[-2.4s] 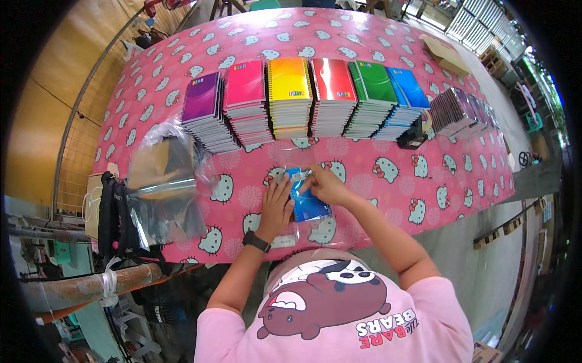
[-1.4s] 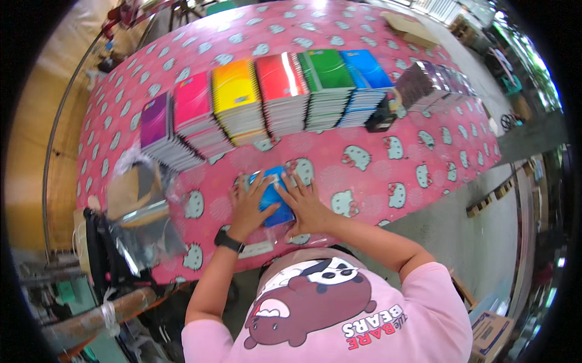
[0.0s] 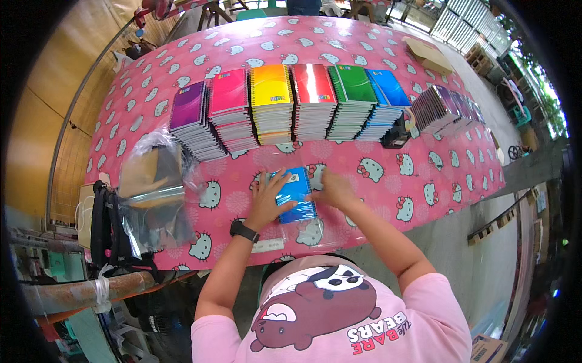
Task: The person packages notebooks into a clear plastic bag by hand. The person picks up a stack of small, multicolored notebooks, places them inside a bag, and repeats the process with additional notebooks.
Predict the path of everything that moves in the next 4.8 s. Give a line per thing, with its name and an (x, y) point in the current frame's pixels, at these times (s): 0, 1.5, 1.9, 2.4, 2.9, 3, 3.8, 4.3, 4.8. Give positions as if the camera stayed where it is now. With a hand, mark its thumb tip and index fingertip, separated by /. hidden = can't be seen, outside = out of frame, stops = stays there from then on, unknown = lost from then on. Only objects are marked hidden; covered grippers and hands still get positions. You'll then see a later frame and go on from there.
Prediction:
stack of small spiral notebooks in clear plastic wrap: (295, 195) (306, 188) (309, 187) (300, 180) (308, 185) (307, 185) (301, 186) (303, 192) (299, 191)
left hand: (296, 204)/(284, 171) (305, 198)/(305, 180) (308, 206)/(305, 206) (295, 164)/(293, 153) (278, 199)/(284, 183) (273, 199)/(279, 185) (290, 216)/(302, 194) (285, 219)/(308, 199) (283, 220)/(308, 198)
right hand: (310, 198)/(324, 177) (314, 177)/(311, 158) (331, 171)/(332, 156) (304, 194)/(301, 163) (305, 198)/(305, 163) (305, 197)/(305, 162) (304, 200)/(301, 161) (414, 141)/(419, 137) (404, 133)/(408, 130)

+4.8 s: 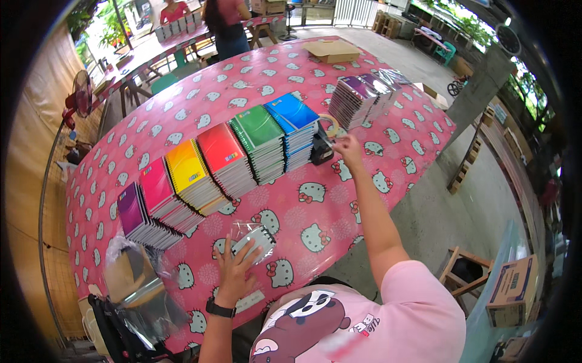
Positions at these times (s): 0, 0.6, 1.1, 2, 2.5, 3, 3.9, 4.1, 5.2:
strip of clear tape: (329, 142) (240, 223) hidden hidden hidden hidden hidden hidden hidden
left hand: (252, 274)/(263, 249) (258, 277)/(268, 247) (265, 255)/(263, 242) (253, 235)/(245, 223) (256, 242)/(244, 225) (259, 258)/(256, 245) (241, 245)/(211, 232) (248, 255)/(229, 242) (284, 261)/(262, 246)
right hand: (334, 143)/(338, 137) (255, 244)/(255, 218) (265, 249)/(257, 232) (257, 231)/(247, 216) (261, 230)/(248, 217) (270, 251)/(258, 237) (248, 240)/(243, 218) (246, 238)/(241, 223) (336, 158)/(341, 154)

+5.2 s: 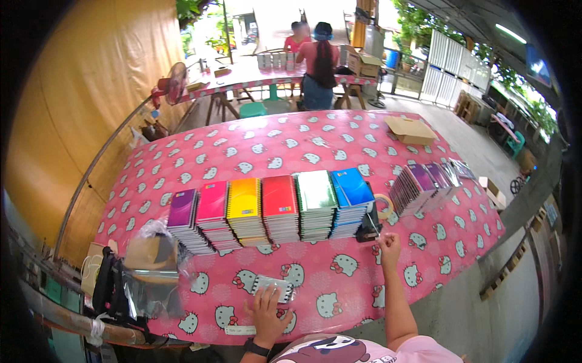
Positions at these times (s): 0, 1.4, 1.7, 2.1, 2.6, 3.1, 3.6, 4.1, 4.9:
strip of clear tape: (374, 227) (281, 270) (321, 276) hidden hidden hidden hidden hidden hidden
left hand: (291, 311)/(278, 290) (284, 311)/(271, 282) (293, 304)/(287, 270) (284, 300)/(276, 256) (286, 306)/(269, 269) (271, 270)/(269, 260) (287, 310)/(281, 302) (292, 311)/(293, 300) (275, 304)/(284, 295)
right hand: (377, 238)/(383, 236) (277, 273)/(279, 264) (320, 277)/(322, 269) (318, 298)/(318, 291) (299, 300)/(295, 269) (308, 266)/(308, 252) (298, 294)/(294, 276) (293, 294)/(283, 276) (295, 298)/(282, 269)

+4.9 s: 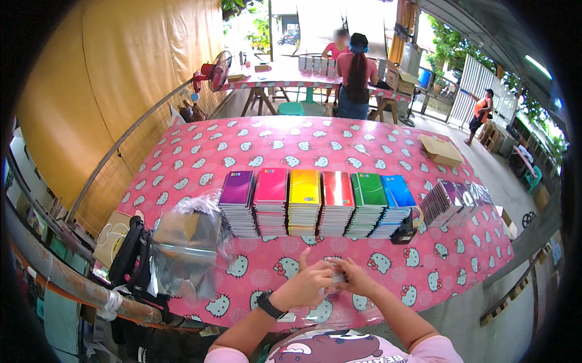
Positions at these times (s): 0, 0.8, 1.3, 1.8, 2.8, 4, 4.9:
left hand: (321, 291)/(332, 282) (318, 304)/(325, 284) (315, 308)/(329, 286) (319, 307)/(327, 286) (318, 310)/(331, 287) (319, 309)/(334, 283) (324, 280)/(320, 272)
right hand: (336, 288)/(330, 259) (334, 291)/(330, 253) (330, 291)/(331, 249) (408, 227)/(415, 229) (349, 267)/(348, 258) (347, 274)/(353, 254) (340, 264)/(341, 242)

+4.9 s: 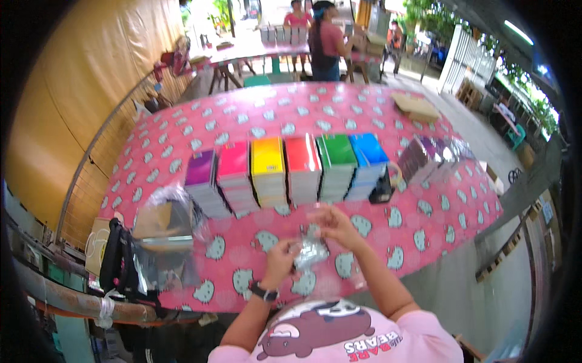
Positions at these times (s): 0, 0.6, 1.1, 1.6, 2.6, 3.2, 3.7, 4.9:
stack of small spiral notebooks in clear plastic wrap: (309, 252) (306, 253) (309, 258) (306, 254) (301, 263) (302, 261) (307, 256) (388, 227)
left hand: (303, 250)/(299, 242) (294, 240)/(284, 221) (306, 267)/(308, 250) (302, 261)/(292, 243) (315, 285)/(310, 258) (316, 283)/(315, 256) (318, 285)/(316, 256) (368, 230)/(362, 215)
right hand: (317, 232)/(315, 209) (312, 247)/(308, 238) (319, 270)/(317, 250) (313, 260)/(319, 234) (359, 203)/(362, 195) (381, 205)/(383, 203) (310, 249)/(305, 235) (389, 245)/(407, 222)

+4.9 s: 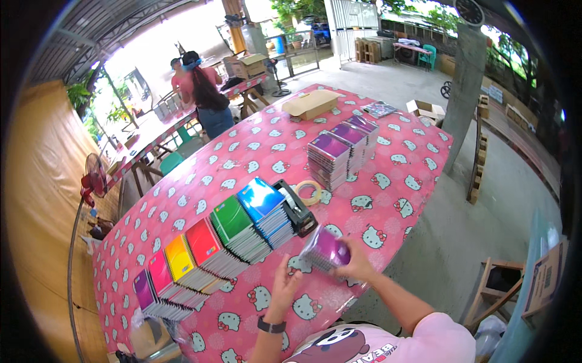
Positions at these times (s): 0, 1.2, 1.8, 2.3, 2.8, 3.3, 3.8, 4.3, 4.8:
stack of small spiral notebooks in clear plastic wrap: (326, 251) (322, 160) stops
clear plastic bag: hidden hidden (171, 351) (166, 354) (161, 359) (164, 355) (161, 357) (160, 350) (155, 356)
left hand: (300, 274)/(290, 259) (244, 312)/(242, 310) (170, 327)/(169, 330) (160, 330)/(162, 331) (152, 335)/(155, 340) (176, 339)/(165, 337) (177, 339)/(166, 339) (174, 339)/(172, 339) (133, 357)/(141, 362)
right hand: (332, 273)/(340, 238) (303, 285)/(301, 284) (255, 335)/(249, 335) (242, 343)/(234, 342) (167, 337)/(157, 324) (169, 328)/(161, 320) (164, 335)/(157, 329) (165, 335)/(160, 325) (171, 350)/(163, 343)

